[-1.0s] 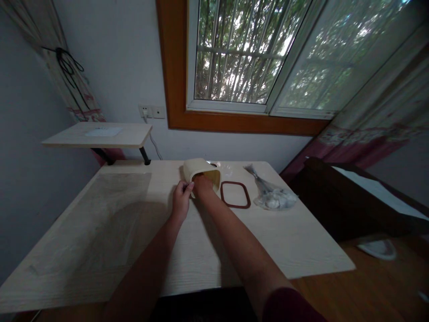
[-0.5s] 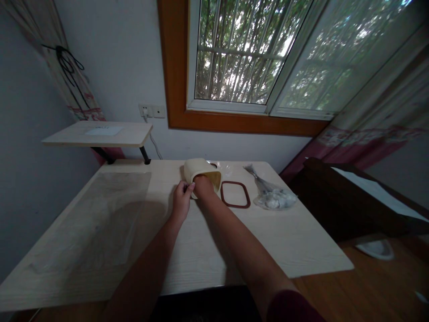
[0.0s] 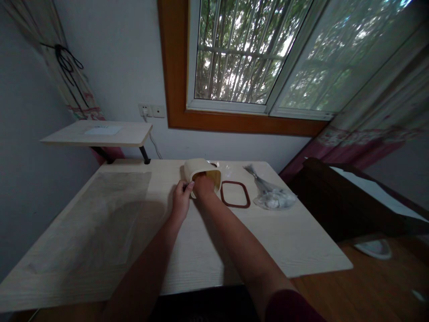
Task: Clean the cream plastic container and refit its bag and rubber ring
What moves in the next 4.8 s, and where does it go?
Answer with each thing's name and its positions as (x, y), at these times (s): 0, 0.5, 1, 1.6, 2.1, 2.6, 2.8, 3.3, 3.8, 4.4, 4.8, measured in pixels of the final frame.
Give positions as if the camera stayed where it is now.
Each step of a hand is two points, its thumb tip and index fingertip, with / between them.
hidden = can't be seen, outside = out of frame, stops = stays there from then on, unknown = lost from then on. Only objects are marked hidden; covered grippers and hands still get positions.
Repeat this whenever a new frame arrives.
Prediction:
cream plastic container: (202, 175) (203, 176) (203, 177) (204, 178) (204, 179) (204, 181) (203, 181) (194, 177) (192, 179) (190, 184) (186, 183)
small white wipe: hidden hidden hidden hidden (193, 184) (197, 193) (197, 196) (218, 190) (248, 181) (251, 188) (253, 190)
left hand: (192, 183)/(190, 189) (191, 182)/(189, 188) (189, 181)/(188, 188) (191, 182)/(190, 188) (188, 181)/(187, 186) (189, 181)/(186, 187) (187, 179)/(185, 185) (178, 176)/(178, 184) (174, 176)/(172, 184) (173, 176)/(169, 186) (168, 174)/(166, 179)
right hand: (197, 181)/(199, 181) (193, 182)/(197, 183) (190, 183)/(190, 184) (196, 181)/(197, 183) (190, 186)/(195, 189) (202, 201)/(194, 195) (203, 201)/(195, 195) (226, 189)/(225, 180) (251, 182)/(252, 178) (248, 187)/(245, 183) (238, 195)/(232, 189)

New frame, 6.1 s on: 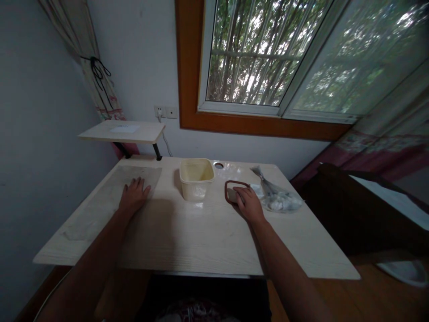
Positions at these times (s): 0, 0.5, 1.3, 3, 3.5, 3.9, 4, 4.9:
empty clear plastic bag: (115, 202) (113, 207) (122, 207) (115, 201) (116, 203) (130, 206) (138, 207) (174, 211)
left hand: (149, 187)/(145, 180) (145, 203)/(144, 191) (140, 181)/(140, 181) (149, 184)/(148, 178) (155, 186)/(157, 186) unknown
right hand: (237, 195)/(232, 189) (237, 196)/(232, 190) (238, 196)/(234, 191) (237, 196)/(234, 192) (238, 196)/(234, 193) (239, 195)/(235, 191) (237, 196)/(232, 191) (206, 203)/(201, 201)

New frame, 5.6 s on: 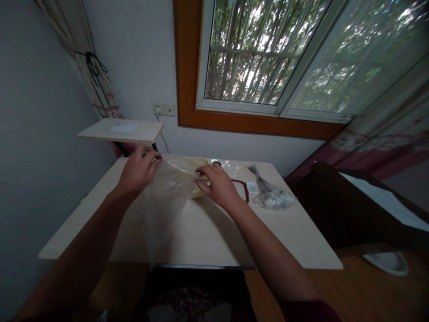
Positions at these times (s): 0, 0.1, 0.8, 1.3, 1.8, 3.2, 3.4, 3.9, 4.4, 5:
empty clear plastic bag: (168, 195) (165, 197) (159, 194) (163, 192) (164, 198) (174, 197) (174, 195) (173, 199) (199, 174) (211, 156)
left hand: (160, 160)/(162, 157) (164, 160)/(166, 158) (167, 193)/(163, 164) (159, 197)/(159, 173) (172, 181)/(176, 177) (151, 180)/(148, 179) (156, 177)/(152, 177) (170, 184)/(175, 182) (181, 183)/(183, 161) (192, 168)/(198, 165)
right hand: (197, 180)/(195, 173) (195, 181)/(191, 166) (187, 184)/(184, 182) (188, 189)/(180, 185) (188, 192)/(178, 186) (202, 178)/(206, 180) (195, 183)/(197, 180) (186, 186)/(181, 179) (223, 159)/(222, 158) (225, 156)/(222, 151)

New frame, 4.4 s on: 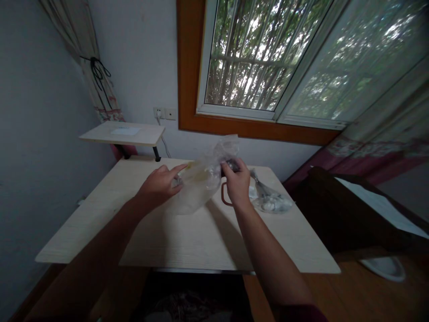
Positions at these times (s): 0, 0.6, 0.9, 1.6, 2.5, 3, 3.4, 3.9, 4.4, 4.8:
empty clear plastic bag: (200, 178) (211, 161) (195, 169) (192, 171) (196, 167) (197, 164) (191, 167) stops
left hand: (183, 186)/(185, 165) (193, 171)/(199, 169) (175, 165)/(186, 158) (181, 172)/(184, 169) (188, 172)/(190, 147) (185, 173)/(189, 174) (179, 168)/(181, 165) (179, 174)/(178, 162) (178, 168)/(178, 168) (179, 168)/(180, 167)
right hand: (223, 163)/(223, 162) (226, 161)/(223, 155) (205, 171)/(199, 169) (196, 179)/(193, 179) (206, 163)/(203, 167) (207, 162)/(206, 160) (199, 174)/(196, 158) (191, 170)/(191, 154) (202, 166)/(204, 153) (192, 179)/(197, 184)

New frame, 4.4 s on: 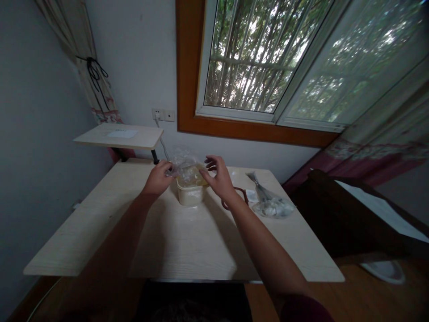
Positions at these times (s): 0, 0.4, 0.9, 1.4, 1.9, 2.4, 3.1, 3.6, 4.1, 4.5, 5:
empty clear plastic bag: (188, 168) (189, 170) (189, 170) (190, 173) (193, 177) (193, 181) stops
left hand: (177, 173)/(176, 172) (178, 173)/(179, 171) (183, 178)/(184, 175) (178, 173)/(190, 165) (171, 186)/(177, 185) (170, 196)/(176, 194) (170, 186)/(173, 175) (175, 182)/(174, 172) (177, 181)/(176, 174) (178, 184)/(181, 175) (184, 189)/(188, 175)
right hand: (202, 171)/(204, 158) (191, 185)/(196, 190) (201, 179)/(195, 170) (202, 184)/(195, 180) (215, 186)/(208, 182) (219, 186)/(214, 183) (213, 182)/(210, 173) (210, 183)/(207, 174) (209, 188)/(209, 183) (207, 190)/(203, 187) (198, 190)/(192, 177)

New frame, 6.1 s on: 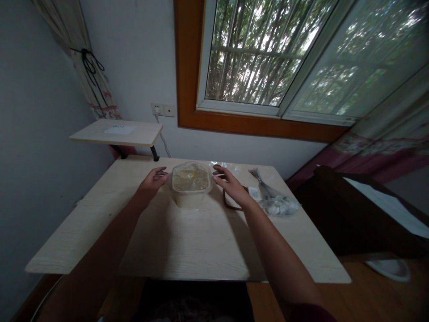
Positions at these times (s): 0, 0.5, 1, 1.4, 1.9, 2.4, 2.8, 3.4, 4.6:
left hand: (168, 175)/(166, 168) (172, 187)/(167, 176) (173, 191)/(167, 181) (171, 192)/(165, 189) (178, 170)/(178, 166) (174, 179)/(178, 175) (178, 181)/(178, 175) (178, 186)/(179, 182) (182, 179)/(183, 180)
right hand: (215, 178)/(213, 167) (212, 183)/(213, 170) (212, 192)/(214, 176) (212, 192)/(213, 177) (208, 171)/(205, 165) (212, 177)/(210, 177) (213, 175)/(213, 170) (215, 188)/(214, 182) (201, 191)/(198, 190)

